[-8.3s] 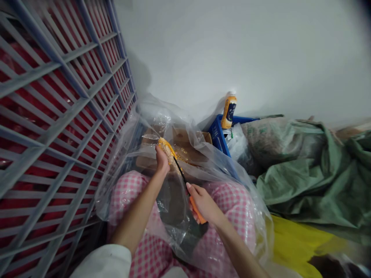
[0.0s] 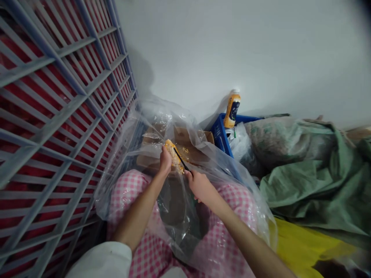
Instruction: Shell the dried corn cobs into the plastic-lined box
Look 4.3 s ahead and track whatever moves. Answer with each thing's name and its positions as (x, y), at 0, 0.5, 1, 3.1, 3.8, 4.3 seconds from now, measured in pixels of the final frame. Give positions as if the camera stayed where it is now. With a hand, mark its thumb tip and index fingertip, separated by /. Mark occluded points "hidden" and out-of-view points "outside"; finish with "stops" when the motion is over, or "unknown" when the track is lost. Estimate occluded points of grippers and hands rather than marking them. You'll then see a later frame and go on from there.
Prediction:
orange-handled tool with black shaft: (188, 171) (185, 171) (203, 164) (201, 180) (196, 177) (191, 175)
right hand: (184, 172)/(186, 180) (185, 171)/(185, 181) (201, 153)/(198, 166) (202, 183)/(204, 198) (194, 179)/(193, 192) (191, 177)/(189, 188)

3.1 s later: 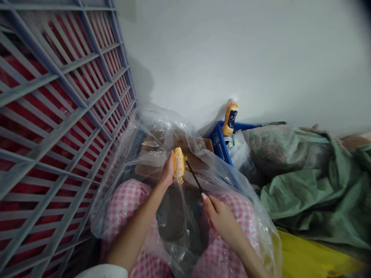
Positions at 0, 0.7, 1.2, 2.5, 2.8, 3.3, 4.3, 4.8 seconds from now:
yellow corn cob: (179, 163) (181, 165) (179, 165) hidden (177, 162) (175, 162) (171, 159) (169, 158)
orange-handled tool with black shaft: (201, 191) (196, 188) (192, 185) (198, 205) (194, 213) (189, 212) (187, 208) (183, 203)
right hand: (203, 194)/(205, 210) (195, 190)/(194, 203) (191, 187)/(189, 199) (200, 208)/(199, 225) (196, 218)/(195, 232) (191, 219)/(187, 228) (187, 213)/(183, 228) (183, 207)/(179, 220)

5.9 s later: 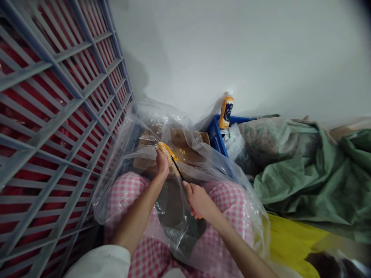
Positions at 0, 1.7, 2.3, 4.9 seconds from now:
yellow corn cob: (167, 153) (167, 151) (186, 161) (174, 154)
orange-handled tool with black shaft: (183, 181) (260, 195) (261, 172) (184, 189)
left hand: (156, 148)/(167, 150) (156, 147)/(165, 145) (177, 148)/(195, 152) (166, 145)/(175, 149)
right hand: (184, 182)/(182, 195) (270, 187)/(249, 192) (256, 154)/(243, 152) (183, 191)/(180, 202)

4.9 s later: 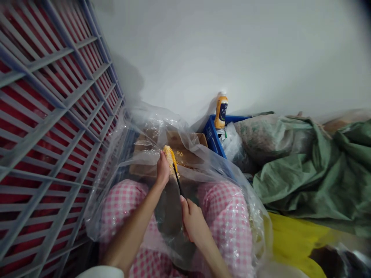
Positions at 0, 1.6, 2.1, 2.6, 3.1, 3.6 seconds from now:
orange-handled tool with black shaft: (181, 195) (180, 185) (184, 188) (183, 190) (182, 184) (195, 187)
right hand: (180, 197)/(178, 209) (179, 175)/(178, 189) (184, 188)/(186, 202) (182, 179)/(180, 195) (181, 175)/(180, 190) (195, 179)/(190, 193)

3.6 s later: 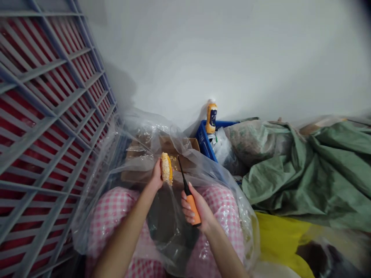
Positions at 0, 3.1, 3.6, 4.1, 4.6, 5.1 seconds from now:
yellow corn cob: (166, 168) (161, 166) (160, 165) stops
orange-handled tool with black shaft: (188, 192) (178, 207) (173, 208) (171, 217) (177, 214) (178, 210)
left hand: (161, 159)/(169, 163) (154, 159)/(162, 160) (151, 159)/(158, 160) unknown
right hand: (187, 184)/(183, 199) (181, 213)/(180, 220) (174, 209)/(166, 223) (171, 205)/(162, 224) (176, 201)/(166, 217) (176, 197)/(168, 216)

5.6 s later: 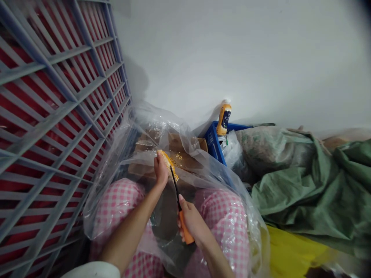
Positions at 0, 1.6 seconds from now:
left hand: (158, 153)/(164, 158) (156, 152)/(162, 150)
right hand: (181, 194)/(172, 209) (181, 204)/(175, 213)

